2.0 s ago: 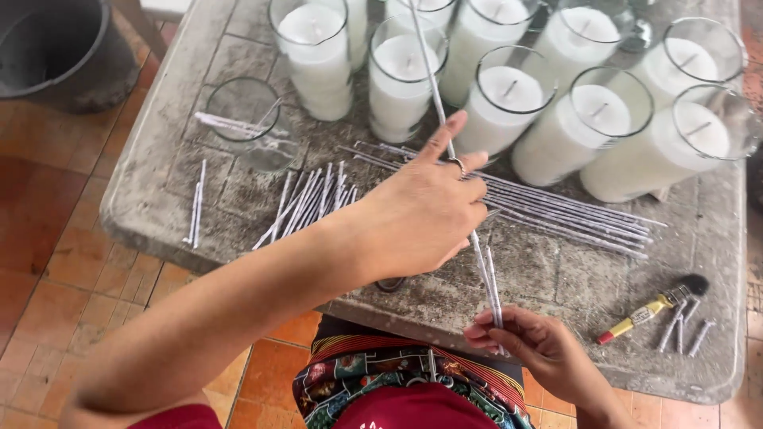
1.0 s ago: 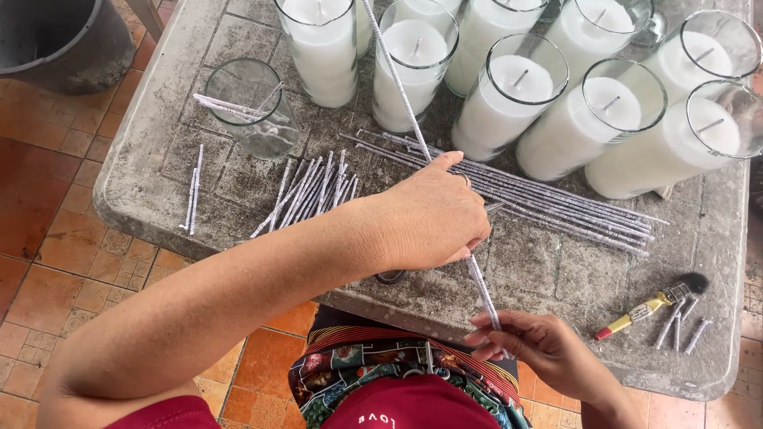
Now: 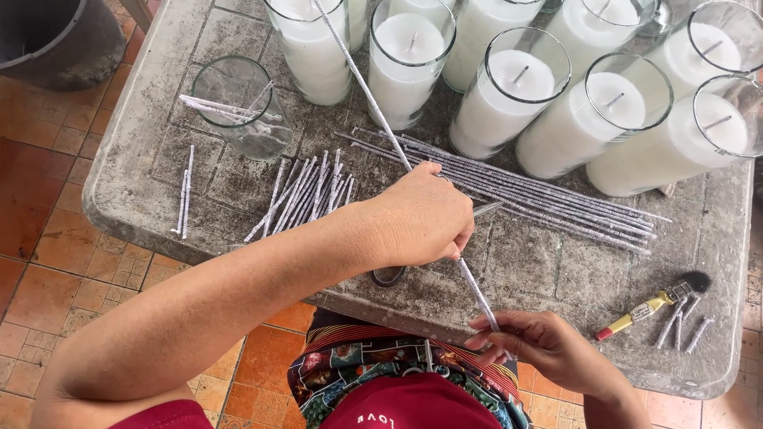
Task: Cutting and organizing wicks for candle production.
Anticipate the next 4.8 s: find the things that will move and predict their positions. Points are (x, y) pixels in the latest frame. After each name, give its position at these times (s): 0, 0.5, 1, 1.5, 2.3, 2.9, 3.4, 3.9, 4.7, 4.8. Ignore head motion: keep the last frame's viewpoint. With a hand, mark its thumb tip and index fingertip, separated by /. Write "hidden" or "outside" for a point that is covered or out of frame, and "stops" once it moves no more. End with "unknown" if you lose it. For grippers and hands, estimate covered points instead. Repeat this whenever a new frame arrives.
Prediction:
long white wick: (408, 164) (407, 164) (397, 141) (383, 150) (376, 233) (482, 158) (562, 224) (579, 221) (549, 218) (557, 214)
short white wick: (479, 296) (480, 293) (483, 273) (534, 243) (534, 243) (536, 228) (580, 225) (582, 222) (549, 230) (555, 233)
left hand: (452, 257)/(445, 258) (451, 239)/(443, 251) (450, 221)/(442, 225) (473, 239)/(464, 240) (459, 238)/(477, 240) (496, 226)/(497, 238) (551, 324)/(524, 287) (527, 309)/(535, 300) (532, 321)/(511, 310) (539, 342)/(518, 302)
right hand: (496, 340)/(472, 326) (493, 333)/(468, 318) (491, 311)/(471, 301) (542, 278)/(549, 241) (558, 253)/(554, 238) (524, 270)/(514, 249) (536, 268)/(526, 242) (549, 260)/(533, 229) (523, 268)/(503, 248) (525, 279)/(506, 261)

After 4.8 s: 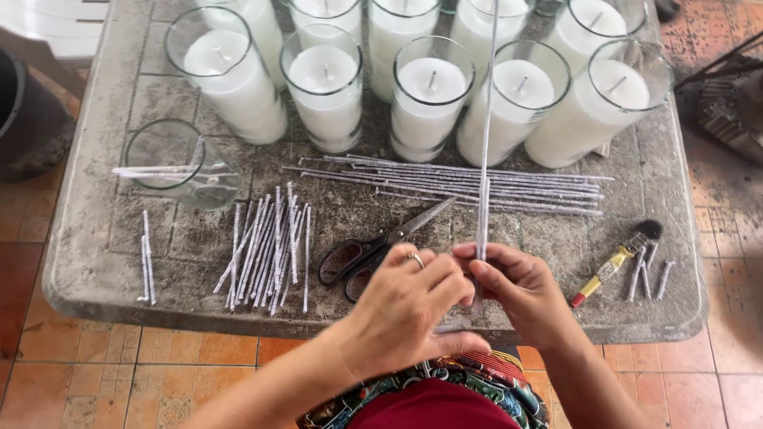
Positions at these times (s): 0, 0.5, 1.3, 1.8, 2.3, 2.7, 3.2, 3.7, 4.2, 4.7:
long white wick: (483, 203) (448, 272) (444, 269) (439, 241) (449, 221) (507, 209) (533, 245) (471, 247) (478, 267) (487, 268)
short white wick: (486, 220) (459, 299) (458, 296) (493, 216) (493, 216) (493, 216) (493, 216) (502, 216) (495, 197) (510, 196)
left hand: (488, 327)/(461, 294) (418, 243)/(420, 256) (414, 250)/(412, 265) (430, 242)/(426, 246) (424, 228)/(433, 227) (436, 178)/(425, 162) (489, 122)/(507, 131) (496, 162)/(492, 175) (495, 191)/(493, 175) (497, 284)/(478, 254)
right hand: (473, 269)/(454, 255) (476, 328)/(448, 319) (480, 316)/(451, 308) (444, 253)/(433, 240) (457, 224)/(448, 214) (511, 205)/(499, 188) (546, 215)/(543, 195) (517, 249)/(528, 244) (484, 239)/(465, 221) (494, 236)/(476, 225)

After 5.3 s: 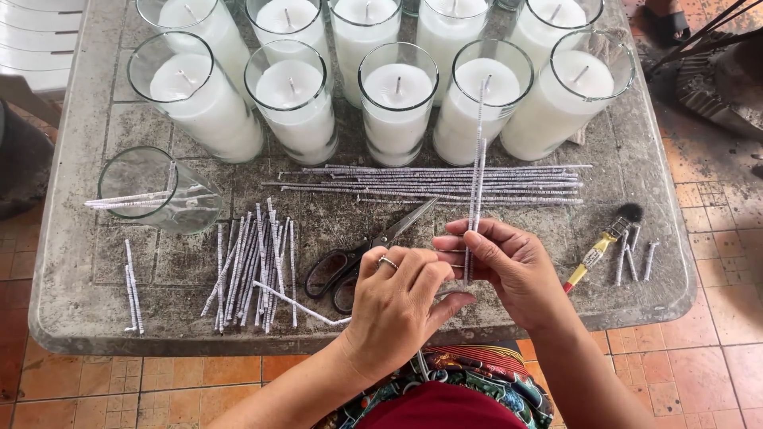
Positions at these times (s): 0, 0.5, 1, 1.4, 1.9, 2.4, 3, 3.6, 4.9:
long white wick: (467, 274) (468, 255) (439, 337) (441, 340) (441, 341) (433, 312) (477, 344) (486, 306) (465, 359)
short white wick: (479, 197) (472, 212) (413, 297) (410, 299) (405, 301) (393, 254) stops
black-handled scissors: (361, 250) (361, 250) (361, 250) (361, 250) (361, 250) hidden hidden (355, 277) (360, 284)
left hand: (475, 292)/(446, 280) (472, 307)/(452, 286) (384, 235)/(385, 246) (379, 241)/(380, 249) (380, 245)/(381, 248) (401, 244)/(398, 236) (391, 222)/(389, 216) (343, 327)/(340, 287) (362, 332)/(367, 320)
right hand: (471, 237)/(449, 229) (464, 272)/(444, 261) (439, 319)/(419, 314) (439, 321)/(418, 318) (437, 319)/(417, 312) (412, 266)/(409, 244) (420, 219)/(410, 210) (457, 204)/(457, 201) (394, 248)/(392, 247)

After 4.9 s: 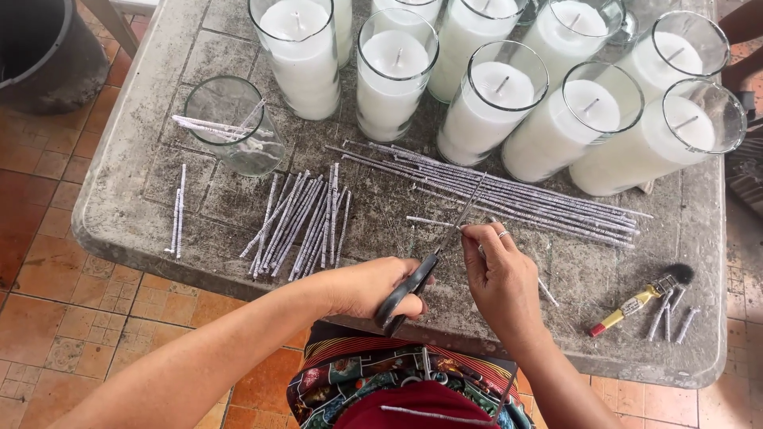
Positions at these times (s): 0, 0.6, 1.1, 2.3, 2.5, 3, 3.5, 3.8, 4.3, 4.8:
long white wick: (515, 363) (517, 369) (473, 259) (500, 233) (465, 254) (460, 261) (459, 323) (491, 258) (595, 238) (484, 262)
black-handled scissors: (427, 265) (426, 264) (454, 215) (418, 332) (415, 301) (412, 282) (443, 289) (369, 215) (432, 324) (458, 302)
left hand: (419, 310)/(419, 302) (424, 309)/(429, 307) (463, 265)/(468, 241) (405, 386)/(428, 359) (398, 348)/(429, 326) (410, 333)/(423, 335) (450, 331)/(457, 311) (404, 261)/(402, 247) (415, 369)/(442, 316) (427, 354)/(459, 331)
right hand: (465, 239)/(464, 238) (462, 244)/(456, 242) (477, 272)/(478, 259) (496, 247)/(489, 259) (465, 271)/(472, 291) (466, 278)/(470, 280) (461, 342)/(470, 334) (546, 275)/(527, 275) (568, 234)/(577, 232) (497, 280)/(502, 272)

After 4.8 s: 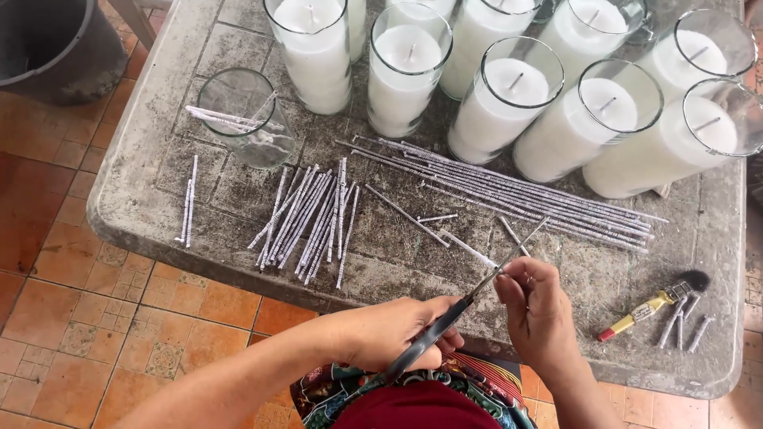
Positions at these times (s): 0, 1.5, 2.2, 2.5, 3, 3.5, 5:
long white wick: (491, 265) (522, 267) (533, 278) (538, 283) (428, 209) hidden hidden
short white wick: (515, 238) (515, 238) (515, 238) (515, 238) (515, 238) (515, 238) (629, 252)
black-handled scissors: (463, 304) (462, 303) (441, 299) (441, 299) (441, 299) (441, 299) (468, 276)
cut white wick piece: (407, 216) (407, 216) (407, 216) (426, 237) (380, 214) hidden hidden
cut white wick piece: hidden (467, 237) (467, 237) (435, 236) (383, 211) hidden hidden
left hand: (430, 355)/(463, 333) (453, 343)/(469, 324) (448, 222)/(459, 223) (418, 236)/(427, 223) (431, 240)/(421, 209) (329, 222)/(316, 185) (467, 280)/(474, 265)
right hand: (503, 283)/(509, 275) (529, 276)/(524, 274) (549, 266)/(540, 300) (570, 245)/(547, 256) (458, 208)/(456, 192) (457, 228)/(463, 222) (561, 280)/(571, 287)

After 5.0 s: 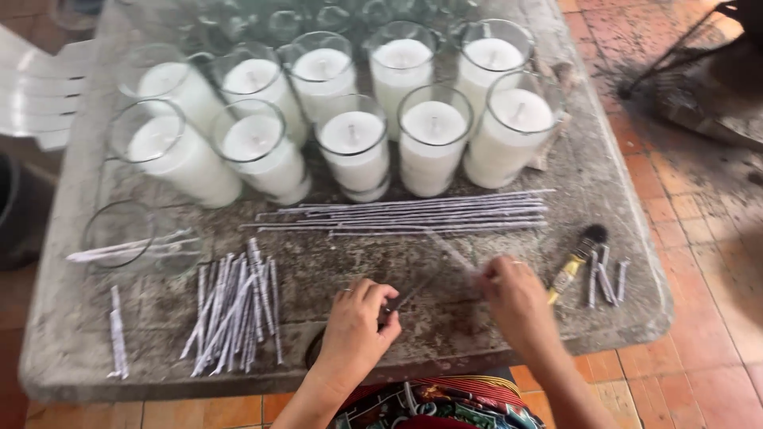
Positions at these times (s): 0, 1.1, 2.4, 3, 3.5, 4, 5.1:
short white wick: (457, 256) (425, 273) (399, 264) (371, 351) (383, 347) (447, 271) (447, 271)
black-handled scissors: (387, 310) (301, 368) stops
long white wick: hidden (383, 228) (397, 226) (292, 263) (290, 263) (373, 302) (410, 257)
left hand: (393, 313)/(394, 296) (349, 212)/(339, 197) (425, 358)/(374, 275) (322, 313)/(322, 333) (336, 318)/(340, 331) (373, 300)/(369, 304) (348, 296)/(355, 288)
right hand: (479, 279)/(490, 282) (464, 303)/(448, 287) (409, 316)/(397, 311) (423, 379)/(404, 373) (426, 380)/(409, 376) (442, 292)/(439, 258) (429, 250)/(421, 243)

